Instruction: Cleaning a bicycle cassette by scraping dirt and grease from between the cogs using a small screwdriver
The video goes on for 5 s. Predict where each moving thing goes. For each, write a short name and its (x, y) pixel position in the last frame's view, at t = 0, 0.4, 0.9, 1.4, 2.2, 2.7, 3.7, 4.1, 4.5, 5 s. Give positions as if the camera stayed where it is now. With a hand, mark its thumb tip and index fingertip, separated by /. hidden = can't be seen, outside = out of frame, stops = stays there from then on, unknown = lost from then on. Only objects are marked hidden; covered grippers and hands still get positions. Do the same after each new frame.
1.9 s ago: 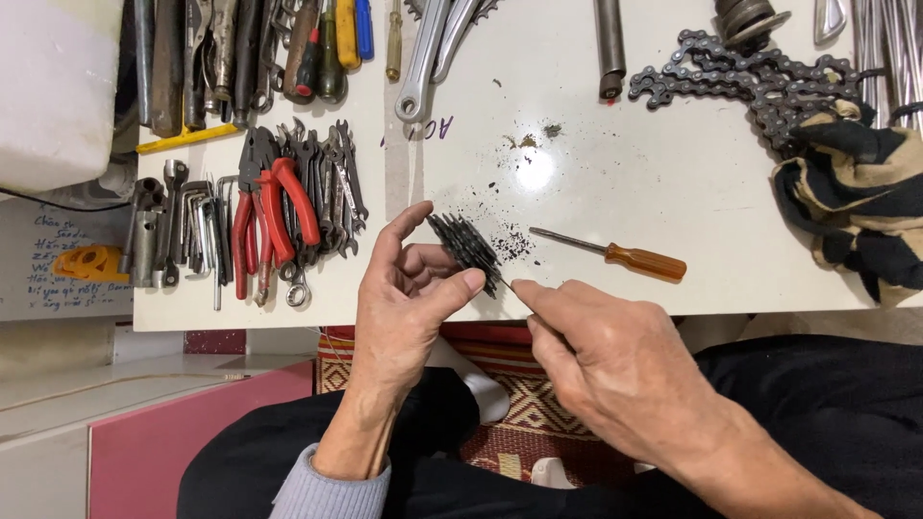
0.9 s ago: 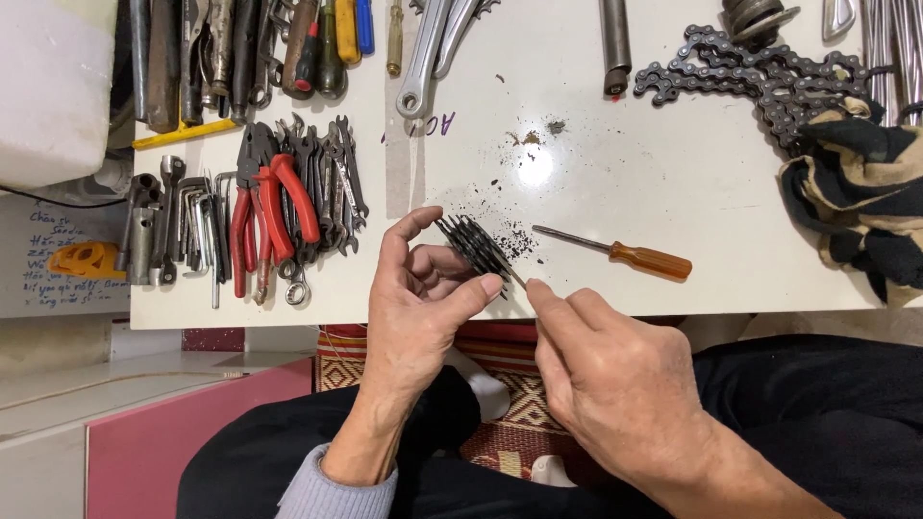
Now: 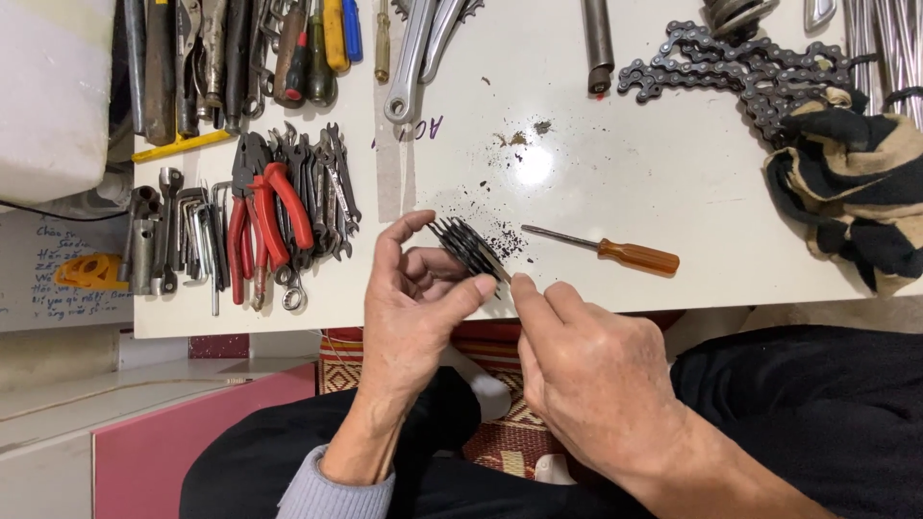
thin metal scraping tool: (503, 274) (521, 292) (504, 270) (501, 273) (504, 281) (505, 273) (508, 279) (506, 274) (513, 282) (513, 281)
right hand: (539, 326)/(521, 275) (535, 314)/(510, 284) (531, 317)/(513, 265) (535, 323)/(511, 279) (530, 320)/(504, 289) (533, 317)/(518, 282) (538, 326)/(524, 287) (536, 321)/(518, 278) (540, 329)/(531, 288) (537, 322)/(522, 283)

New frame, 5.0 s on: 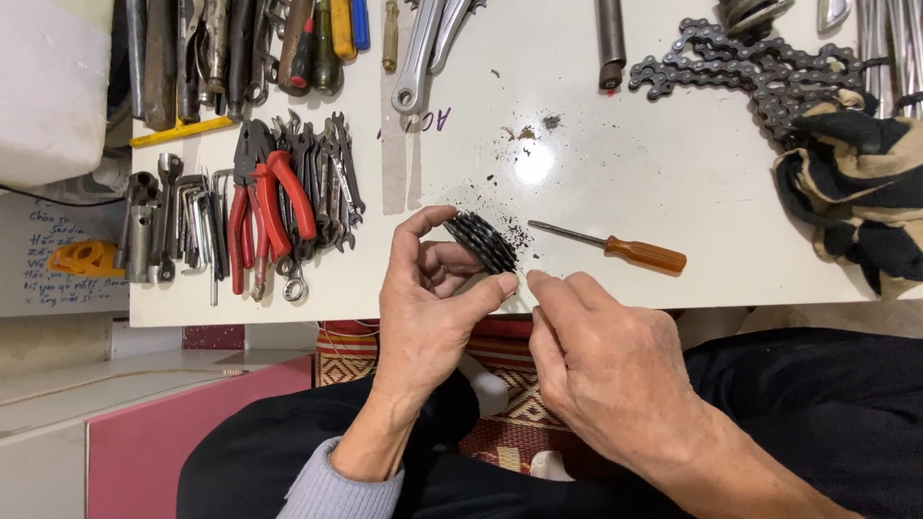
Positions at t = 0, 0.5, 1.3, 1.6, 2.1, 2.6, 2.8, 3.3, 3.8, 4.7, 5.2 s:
black bicycle cassette: (482, 242) (484, 246) (474, 248) (466, 244) (466, 244) (478, 234) (474, 230) (436, 219) (462, 232) (447, 238) (450, 241)
thin metal scraping tool: (525, 275) (531, 286) (519, 279) (522, 282) (516, 274) (534, 221) (532, 226) (522, 247) (514, 257) (503, 266) (501, 269)
left hand: (504, 286)/(454, 213) (491, 292)/(449, 199) (503, 300)/(454, 216) (500, 295)/(439, 203) (497, 291)/(430, 201) (521, 285)/(461, 197) (521, 281)/(455, 193) (456, 249)/(394, 188) (498, 276)/(423, 201) (489, 280)/(414, 212) (492, 285)/(417, 213)
right hand: (548, 317)/(534, 277) (552, 315)/(530, 283) (554, 320)/(528, 283) (561, 320)/(533, 291) (548, 311)/(526, 280) (569, 273)/(546, 237) (566, 278)/(543, 243) (557, 290)/(534, 255) (540, 295)/(518, 261) (539, 306)/(516, 274) (537, 312)/(511, 276)

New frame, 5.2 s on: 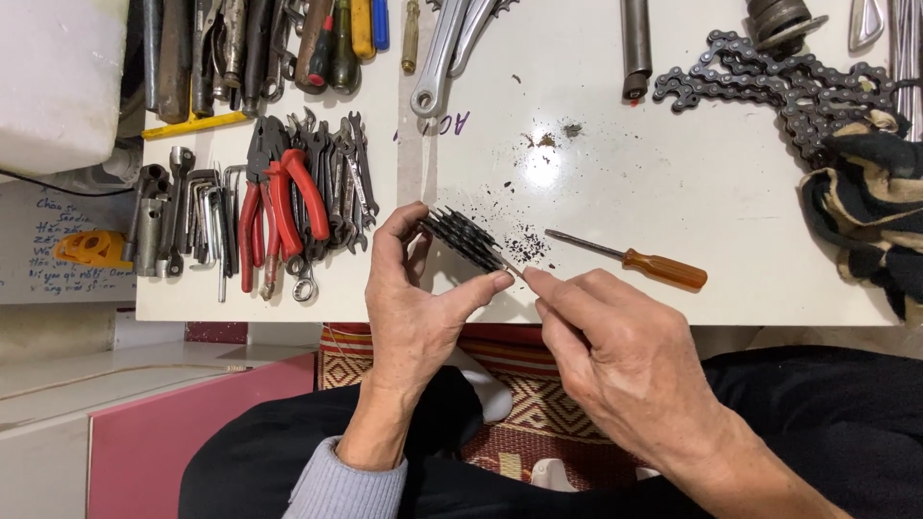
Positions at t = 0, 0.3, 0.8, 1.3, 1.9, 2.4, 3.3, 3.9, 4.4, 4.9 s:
left hand: (504, 285)/(430, 210) (504, 286)/(432, 211) (508, 288)/(436, 212) (517, 293)/(442, 212) (498, 282)/(449, 215) (499, 280)/(424, 203) (482, 285)/(442, 217) (489, 288)/(423, 202) (495, 298)/(438, 214) (496, 300)/(436, 216)

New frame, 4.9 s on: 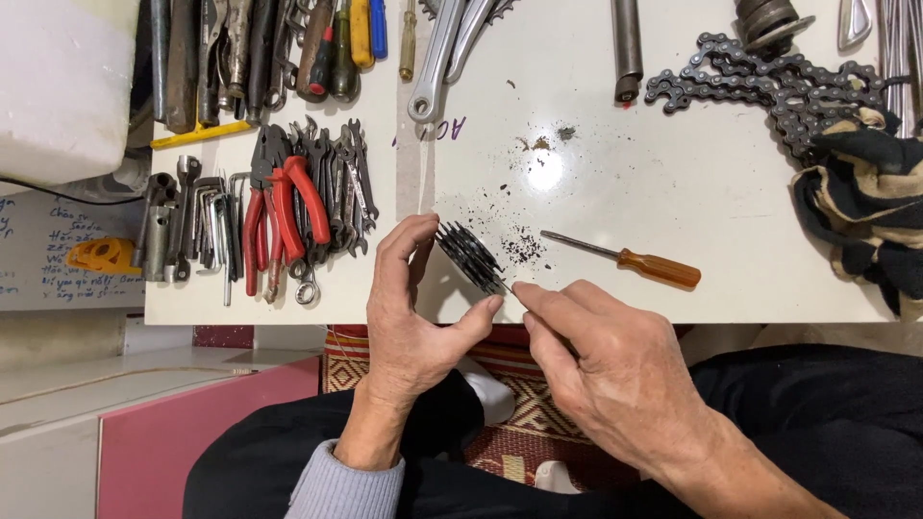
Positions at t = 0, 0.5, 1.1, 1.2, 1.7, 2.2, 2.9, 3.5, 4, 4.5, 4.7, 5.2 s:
thin metal scraping tool: (508, 288) (508, 295) (509, 296) (510, 296) (503, 296) (498, 291) (492, 283) (495, 287) (494, 287) (493, 296) (491, 294) (486, 293)
left hand: (495, 304)/(433, 222) (493, 304)/(434, 221) (491, 304)/(433, 222) (489, 305)/(429, 221) (464, 303)/(415, 218) (466, 301)/(419, 215) (475, 305)/(423, 216) (475, 305)/(420, 215) (488, 315)/(435, 218) (480, 315)/(426, 215) (482, 317)/(431, 215) (486, 318)/(435, 211)

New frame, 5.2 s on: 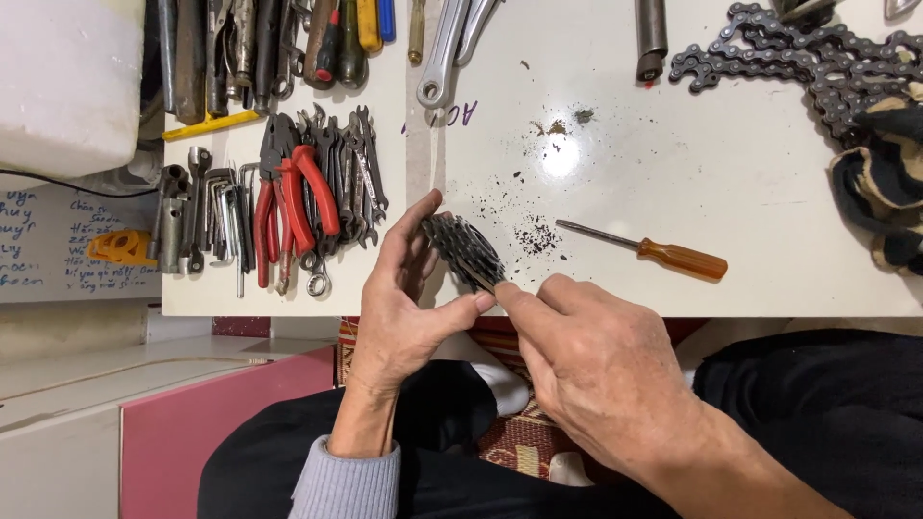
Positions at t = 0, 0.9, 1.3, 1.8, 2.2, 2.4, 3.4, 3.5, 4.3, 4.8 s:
thin metal scraping tool: (487, 284) (508, 285) (503, 287) (507, 286) (515, 277) (505, 279) (500, 281) (505, 287) stops
left hand: (489, 309)/(436, 199) (485, 308)/(433, 198) (482, 307)/(431, 200) (494, 313)/(444, 200) (501, 324)/(443, 200) (480, 290)/(434, 204) (484, 304)/(434, 206) (483, 305)/(433, 207) (483, 305)/(433, 208) (490, 308)/(436, 212)
right hand: (529, 329)/(500, 291) (553, 333)/(520, 293) (545, 325)/(512, 289) (549, 328)/(515, 294) (551, 314)/(521, 280) (540, 324)/(512, 289) (537, 324)/(505, 290) (542, 329)/(510, 295) (545, 334)/(525, 299) (539, 331)/(523, 284)

